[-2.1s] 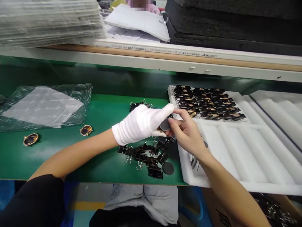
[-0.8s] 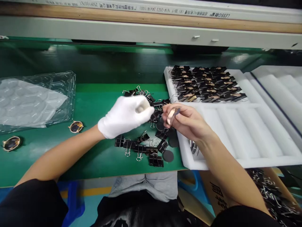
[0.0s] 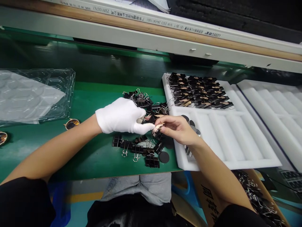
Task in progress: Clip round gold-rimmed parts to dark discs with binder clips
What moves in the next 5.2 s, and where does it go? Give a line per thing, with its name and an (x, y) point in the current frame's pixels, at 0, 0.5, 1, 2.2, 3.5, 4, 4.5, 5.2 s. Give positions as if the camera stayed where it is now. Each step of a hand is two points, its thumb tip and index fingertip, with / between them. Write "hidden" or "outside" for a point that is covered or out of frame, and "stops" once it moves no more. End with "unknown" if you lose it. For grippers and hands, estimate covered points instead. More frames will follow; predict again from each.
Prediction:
round gold-rimmed part: (158, 129) (172, 105) (171, 107) (167, 115) (171, 121) (170, 123) (169, 118) (170, 120)
dark disc: (165, 118) (174, 106) (173, 109) (167, 119) (171, 123) (171, 125) (169, 120) hidden
black binder clip: (149, 119) (163, 110) (163, 111) hidden (179, 124) (178, 124) (178, 119) (183, 118)
black binder clip: hidden hidden hidden (158, 110) (161, 121) (163, 123) (162, 116) (161, 119)
left hand: (152, 126)/(132, 122) (155, 113)/(139, 119) (156, 114)/(140, 120) (161, 112)/(151, 120) (152, 123)/(135, 125) (154, 124)/(139, 126) (157, 118)/(149, 119) (162, 127)/(149, 131)
right hand: (158, 130)/(155, 128) (175, 104)/(172, 103) (173, 107)/(171, 103) (163, 121)/(162, 118) (166, 126)/(165, 120) (165, 127)/(163, 119) (169, 119)/(168, 107) unknown

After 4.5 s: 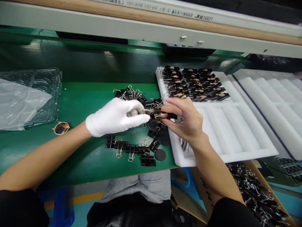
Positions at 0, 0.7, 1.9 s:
round gold-rimmed part: (161, 115) (161, 117) (152, 112)
black binder clip: (171, 115) (175, 114) (161, 110)
black binder clip: (154, 113) (152, 117) (143, 112)
left hand: (148, 116)/(141, 117) (153, 125)/(140, 131) (149, 113)/(137, 126)

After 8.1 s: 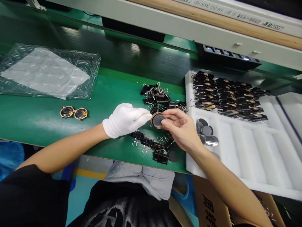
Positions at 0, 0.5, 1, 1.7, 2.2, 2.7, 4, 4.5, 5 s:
round gold-rimmed part: (157, 120) (161, 120) (166, 116) (160, 130) (158, 131) (168, 118) (161, 135) (160, 132) (174, 121)
dark disc: (159, 120) (162, 119) (168, 115) (160, 132) (158, 134) (168, 119) (162, 136) (160, 134) (175, 121)
black binder clip: hidden hidden hidden (155, 120) (152, 125) (158, 121) (166, 145) (171, 136) (177, 129)
left hand: (149, 115)/(147, 115) (149, 125)/(139, 123) (146, 119)/(134, 120) (151, 120)/(139, 127) (150, 132)/(129, 128) (151, 127)/(132, 128) (147, 113)/(139, 126) (152, 135)/(132, 130) (146, 124)/(129, 122)
right hand: (160, 121)/(163, 114) (161, 121)/(163, 115) (168, 112)/(166, 107) (157, 133)/(157, 127) (154, 134)/(155, 131) (168, 115)/(165, 112) (158, 132)/(156, 130) (153, 136)/(151, 133) (170, 116)/(168, 113)

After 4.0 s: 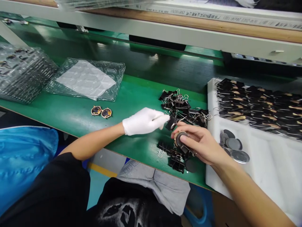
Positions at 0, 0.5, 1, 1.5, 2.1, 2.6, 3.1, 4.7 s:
round gold-rimmed part: (181, 139) (179, 136) (195, 127) (188, 142) (186, 144) (186, 141) (185, 131) hidden
dark disc: (182, 139) (179, 138) (196, 126) (188, 144) (186, 146) (186, 143) (184, 134) hidden
black binder clip: (185, 149) (192, 141) (198, 135) (198, 142) (196, 144) (196, 145) (197, 136) hidden
black binder clip: (171, 123) (172, 128) (171, 121) (178, 144) (176, 145) (176, 139) (176, 131) hidden
left hand: (167, 116)/(158, 128) (171, 138)/(150, 131) (165, 127)/(149, 123) (171, 150)/(152, 143) (168, 151)/(150, 143) (171, 139)/(164, 131) (177, 132)/(170, 135) (161, 108)/(161, 109)
right hand: (178, 135)/(175, 134) (172, 138)/(169, 136) (192, 121)/(189, 119) (186, 148)/(185, 144) (184, 148)/(183, 145) (192, 128)/(179, 135) (185, 137)/(184, 122) outside

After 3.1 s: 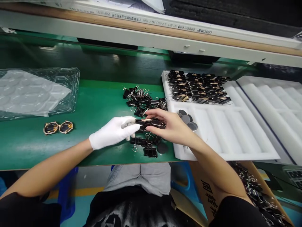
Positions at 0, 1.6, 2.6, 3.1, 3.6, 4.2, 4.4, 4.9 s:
round gold-rimmed part: (66, 127) hidden hidden (71, 130) (127, 112) (135, 120) (134, 121) (144, 117)
dark disc: hidden hidden hidden hidden hidden (140, 116) (139, 119) (148, 116)
left hand: (140, 126)/(137, 130) (125, 107)/(128, 109) (83, 128)/(77, 117) (78, 134)/(76, 119) (132, 118)/(130, 95) (142, 126)/(140, 100) (142, 127)/(140, 102) (146, 135)/(147, 118)
right hand: (147, 128)/(144, 115) (233, 78)/(238, 70) unknown

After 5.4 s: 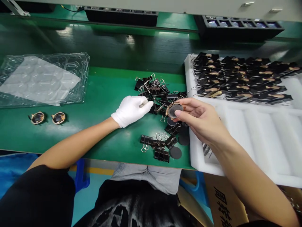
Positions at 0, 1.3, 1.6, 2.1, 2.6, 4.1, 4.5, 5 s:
round gold-rimmed part: (174, 111) (158, 134) (165, 114) (164, 118) (165, 120) (165, 119) (167, 117) (174, 114)
dark disc: (176, 112) (159, 136) (167, 114) (165, 119) (166, 123) (166, 120) (167, 118) (174, 115)
black binder clip: hidden (154, 125) (155, 120) (156, 124) (157, 126) (157, 122) (157, 120) (162, 117)
left hand: (150, 104)/(140, 112) (149, 132)/(132, 131) (150, 127)/(133, 130) (151, 131)/(134, 133) (154, 135)/(135, 133) (151, 126)/(139, 131) (154, 126)/(142, 131) (151, 119)/(147, 122)
right hand: (174, 112)/(175, 105) (160, 135)/(157, 133) (166, 115)/(170, 110) (162, 123)/(166, 113) (163, 124)/(166, 118) (162, 123)/(165, 114) (163, 122)/(166, 113) (170, 116)/(172, 108)

